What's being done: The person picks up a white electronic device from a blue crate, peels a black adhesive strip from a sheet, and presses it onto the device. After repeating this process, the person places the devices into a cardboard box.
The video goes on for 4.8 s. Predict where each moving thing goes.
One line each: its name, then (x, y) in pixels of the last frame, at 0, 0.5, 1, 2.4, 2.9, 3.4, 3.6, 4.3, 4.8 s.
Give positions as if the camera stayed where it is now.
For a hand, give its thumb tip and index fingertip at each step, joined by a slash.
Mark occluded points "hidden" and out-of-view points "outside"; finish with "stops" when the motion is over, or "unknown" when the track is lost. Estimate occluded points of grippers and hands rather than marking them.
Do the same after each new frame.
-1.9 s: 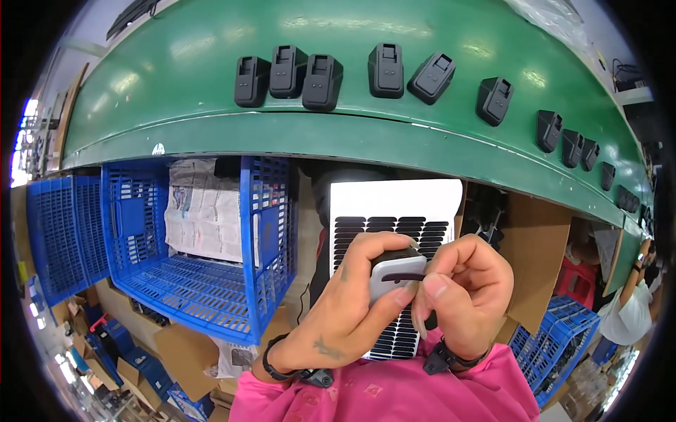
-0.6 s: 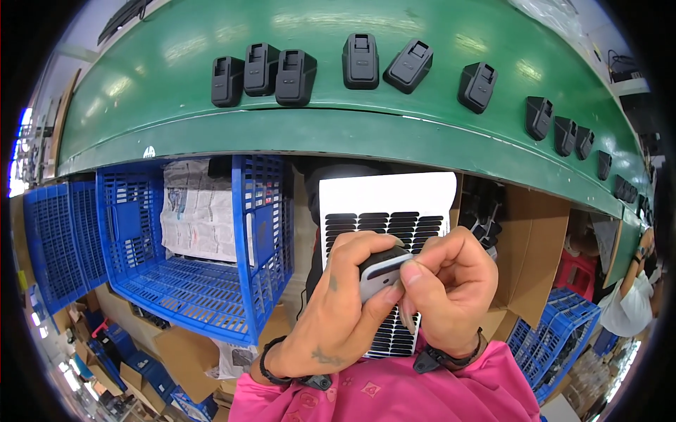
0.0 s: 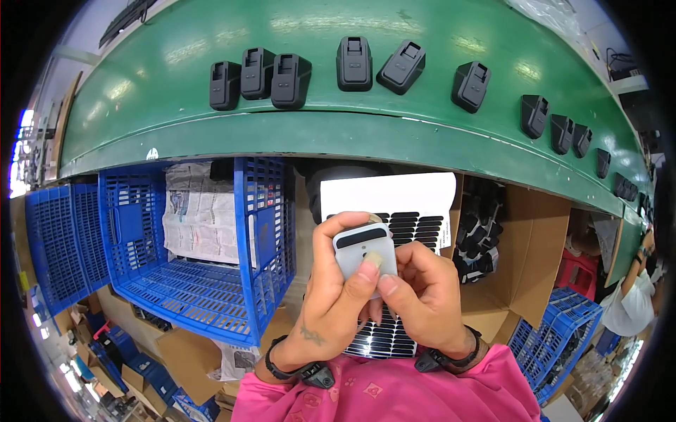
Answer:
black device with white base: (364, 256) (374, 303) (352, 249) (398, 282) (402, 283) (407, 284) (408, 284) (406, 283) (397, 283)
black adhesive strip: (360, 237) (353, 260) (346, 278) hidden hidden hidden hidden hidden hidden
black adhesive strip: hidden hidden (384, 215) (405, 284) (412, 284) (415, 283) (415, 282) (409, 269) (403, 267)
left hand: (373, 261)/(360, 219) (374, 316)/(376, 268) (283, 249)/(344, 220) (401, 302)/(393, 250) unknown
right hand: (385, 277)/(381, 272) (385, 305)/(391, 289) (395, 225)/(401, 214) (428, 281)/(434, 275) (434, 279)/(439, 275) (437, 280)/(443, 274) (437, 277)/(442, 272) (460, 266)/(449, 241) (414, 263)/(409, 248)

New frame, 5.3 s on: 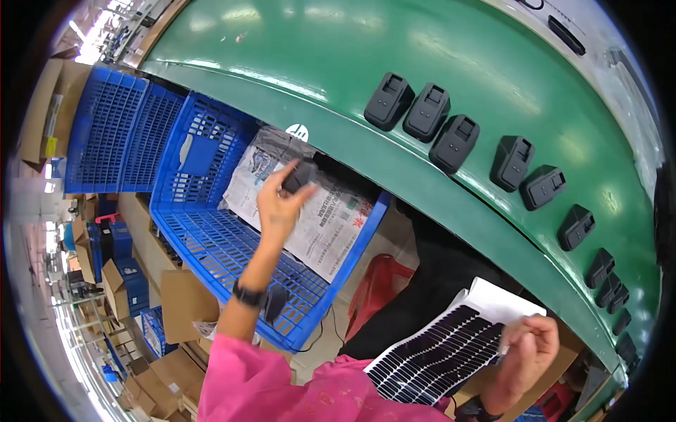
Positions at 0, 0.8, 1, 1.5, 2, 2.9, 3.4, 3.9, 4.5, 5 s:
black device with white base: (389, 101) (389, 101) (389, 101) (389, 101) (389, 101) (390, 72) (479, 338) (486, 382) stops
black adhesive strip: hidden hidden hidden hidden hidden hidden (511, 367) (505, 395) stops
left hand: (315, 194)/(297, 169) (306, 159)/(300, 154) (303, 162)/(297, 156) (302, 163)/(303, 157) (344, 131)/(339, 77) (405, 82)/(389, 51) (488, 366)/(505, 310) (487, 402)/(513, 370) (490, 405)/(517, 373) (493, 401)/(519, 373)
right hand: (527, 332)/(527, 318) (578, 341)/(578, 332) (577, 341)/(576, 332) (574, 335)/(573, 327) (540, 355)/(535, 355) (491, 334)/(509, 331) (510, 374)/(514, 374) (515, 401)/(517, 399) (517, 401)/(519, 398) (518, 393)/(521, 392)

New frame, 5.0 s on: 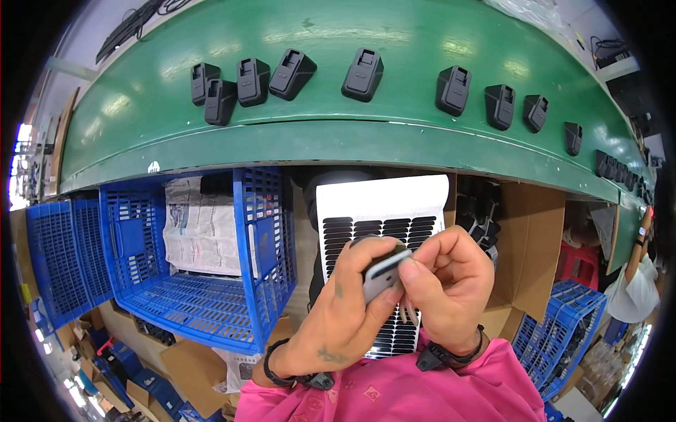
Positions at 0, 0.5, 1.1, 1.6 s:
black device with white base: (384, 272) (368, 266) (322, 260) (321, 248)
black adhesive strip: (386, 269) (364, 260) (292, 264) (308, 269)
black adhesive strip: (337, 220) (337, 220) (337, 220) (351, 220)
left hand: (393, 289)/(384, 237) (371, 280)/(351, 232) (320, 253)/(331, 227) (307, 243)/(328, 220)
right hand: (406, 262)/(416, 259) (373, 288)/(379, 281) (368, 239)/(369, 211) (366, 229)/(373, 224)

